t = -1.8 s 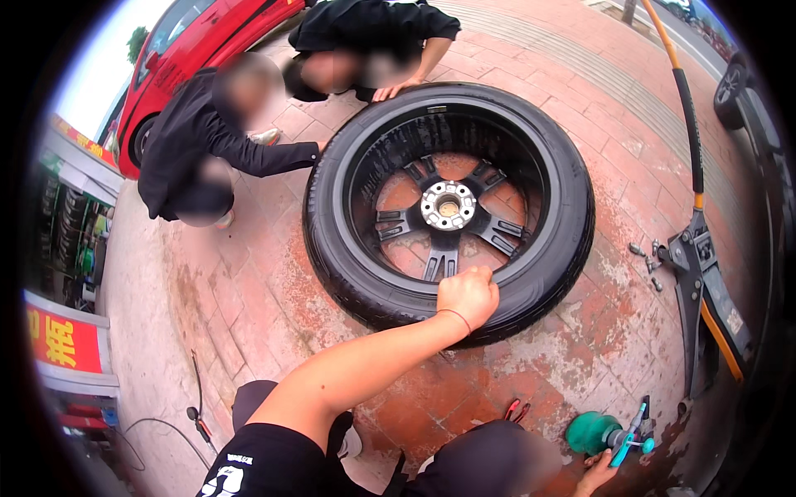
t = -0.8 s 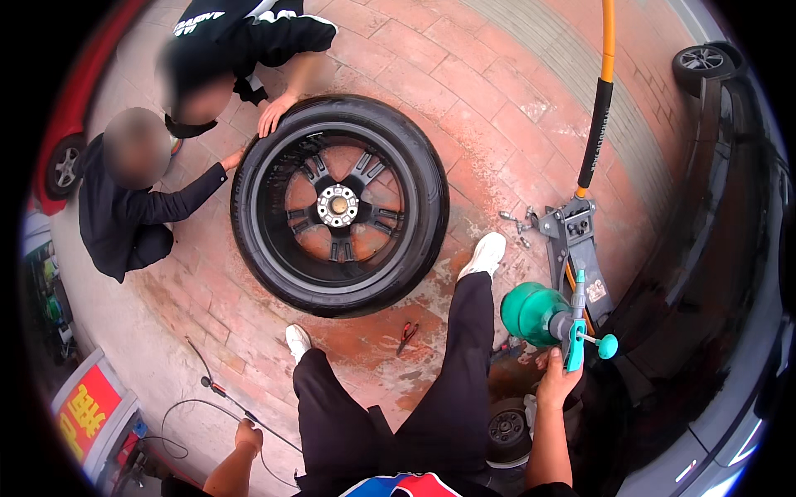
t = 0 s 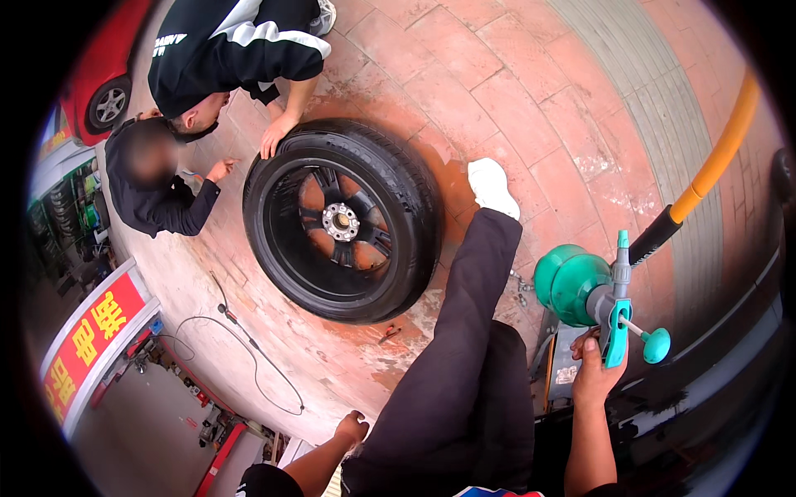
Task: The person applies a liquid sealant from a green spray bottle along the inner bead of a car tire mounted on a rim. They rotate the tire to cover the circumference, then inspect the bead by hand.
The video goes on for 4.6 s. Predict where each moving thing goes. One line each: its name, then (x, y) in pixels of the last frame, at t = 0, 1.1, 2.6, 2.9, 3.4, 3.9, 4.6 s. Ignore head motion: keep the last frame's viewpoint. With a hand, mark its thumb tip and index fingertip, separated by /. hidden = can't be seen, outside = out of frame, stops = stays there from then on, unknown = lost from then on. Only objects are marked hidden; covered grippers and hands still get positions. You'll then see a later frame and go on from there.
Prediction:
green pump spray bottle: (587, 292) outside outside stops
left hand: (364, 424)/(361, 419) (524, 393)/(508, 401) (536, 86)/(532, 96) (551, 90)/(547, 99) (562, 88)/(559, 99) (554, 70)/(554, 80) (545, 63)/(545, 74)
right hand: (586, 339)/(600, 324) outside outside outside outside outside outside

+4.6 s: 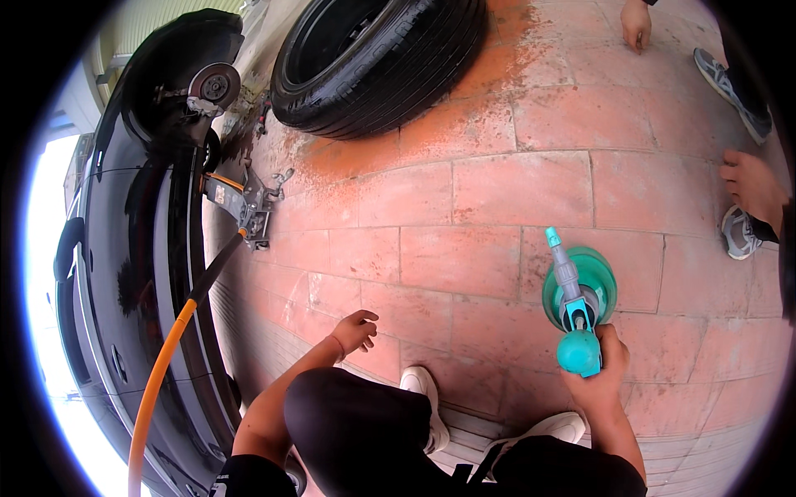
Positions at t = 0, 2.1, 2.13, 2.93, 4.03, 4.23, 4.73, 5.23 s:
green pump spray bottle: (578, 296) (469, 239) (482, 243) (525, 254) (469, 292) (450, 314) (471, 343) (466, 342)
left hand: (373, 329)/(377, 320) (417, 368)/(419, 359) (416, 368)/(418, 359) (426, 351)/(427, 338) (405, 332)/(407, 309) (364, 314)/(354, 278) (381, 324)/(376, 306) (393, 319)/(382, 300)
right hand: (563, 356)/(587, 342) (474, 246)/(500, 238) (492, 257)/(516, 246) (549, 307)/(566, 284) (467, 325)/(493, 302) (447, 350)/(471, 326) (456, 364)/(474, 339) (460, 363)/(482, 338)

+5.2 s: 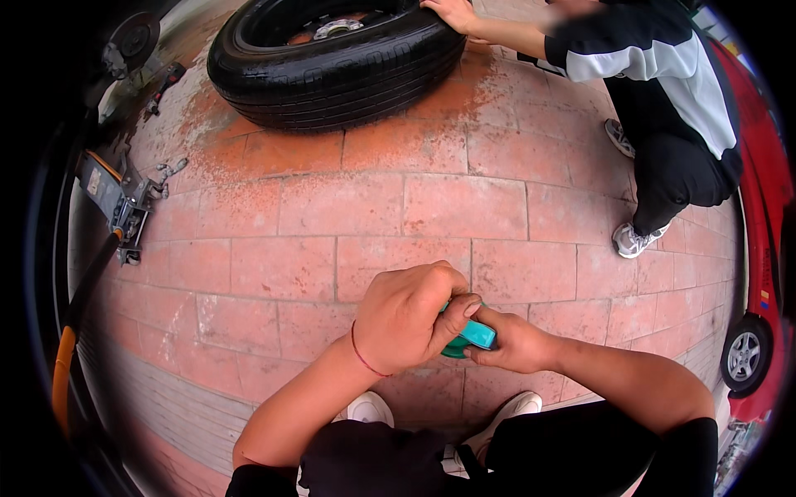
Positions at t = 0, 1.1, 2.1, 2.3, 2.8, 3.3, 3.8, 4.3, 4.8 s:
green pump spray bottle: (465, 339) (423, 180) (450, 188) (468, 207) (568, 276) (576, 282) (592, 261) (595, 241) (590, 168)
left hand: (477, 307)/(459, 290) (381, 378)/(369, 361) (380, 379)/(369, 362) (377, 378)/(367, 361) (365, 345)/(358, 322) (400, 274)/(392, 242) (631, 289)/(636, 232) (624, 225)/(643, 207) (491, 13)/(491, 7)
right hand: (469, 358)/(476, 332) (436, 130)/(435, 153) (465, 132)/(458, 155) (478, 172)/(478, 194) (586, 280)/(582, 284) (575, 319)/(585, 311) (588, 295)/(586, 281) (596, 274)/(588, 264) (600, 184)/(600, 189)

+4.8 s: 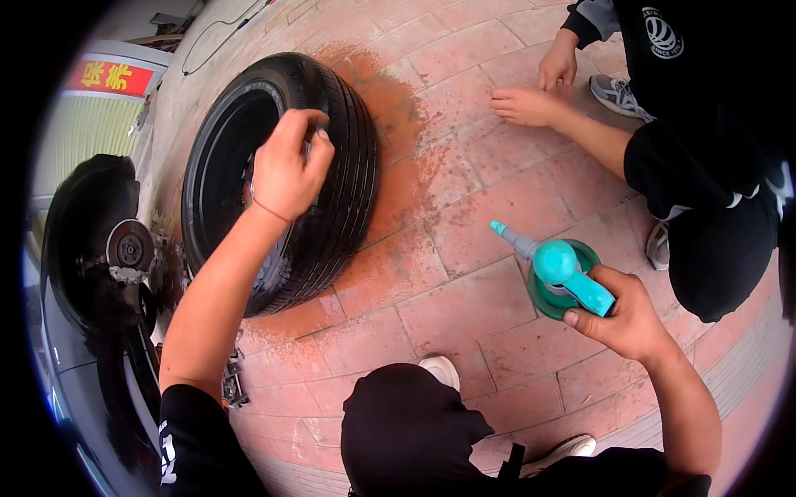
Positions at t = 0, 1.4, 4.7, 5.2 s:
green pump spray bottle: (561, 278) (454, 120) hidden hidden
left hand: (325, 134)/(322, 119) (302, 60)/(309, 57) (297, 68)/(304, 68) (310, 63)/(313, 53)
right hand: (568, 320)/(582, 297) (477, 33)/(471, 65) unknown

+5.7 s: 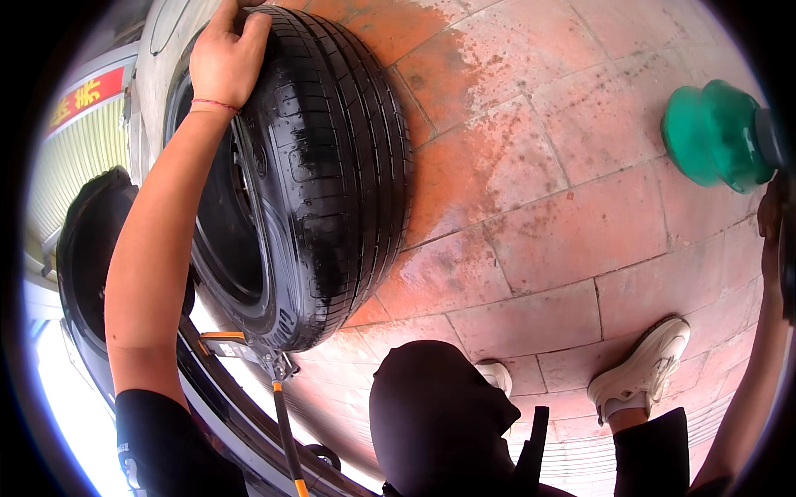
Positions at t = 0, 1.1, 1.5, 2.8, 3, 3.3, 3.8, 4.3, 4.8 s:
green pump spray bottle: (724, 137) (720, 214) stops
left hand: (260, 13)/(263, 1) (269, 5)/outside (249, 113)/(241, 95) (269, 87)/(254, 75) (268, 84)/(254, 72) (274, 85)/(262, 75) (268, 97)/(256, 85) (269, 82)/(251, 67) (396, 357)/(392, 340)

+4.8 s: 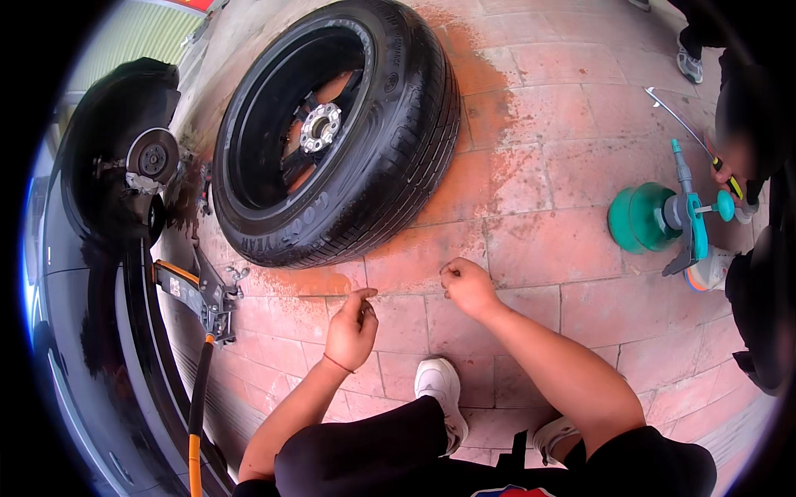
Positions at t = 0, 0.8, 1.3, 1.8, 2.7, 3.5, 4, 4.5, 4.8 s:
left hand: (373, 311)/(376, 293) (400, 356)/(397, 339) (357, 287)/(336, 265) (365, 275)/(352, 272) (341, 258)/(321, 223) (327, 292)/(319, 239) (318, 303)/(307, 247) (320, 285)/(312, 243) (307, 352)/(311, 332)
right hand: (447, 273)/(447, 276) (465, 268)/(466, 271) (477, 258)/(478, 262) (537, 249)/(537, 248) (495, 264)/(499, 261) (297, 299)/(294, 308) (341, 298)/(332, 305) (360, 277)/(359, 288) (331, 312)/(337, 318)

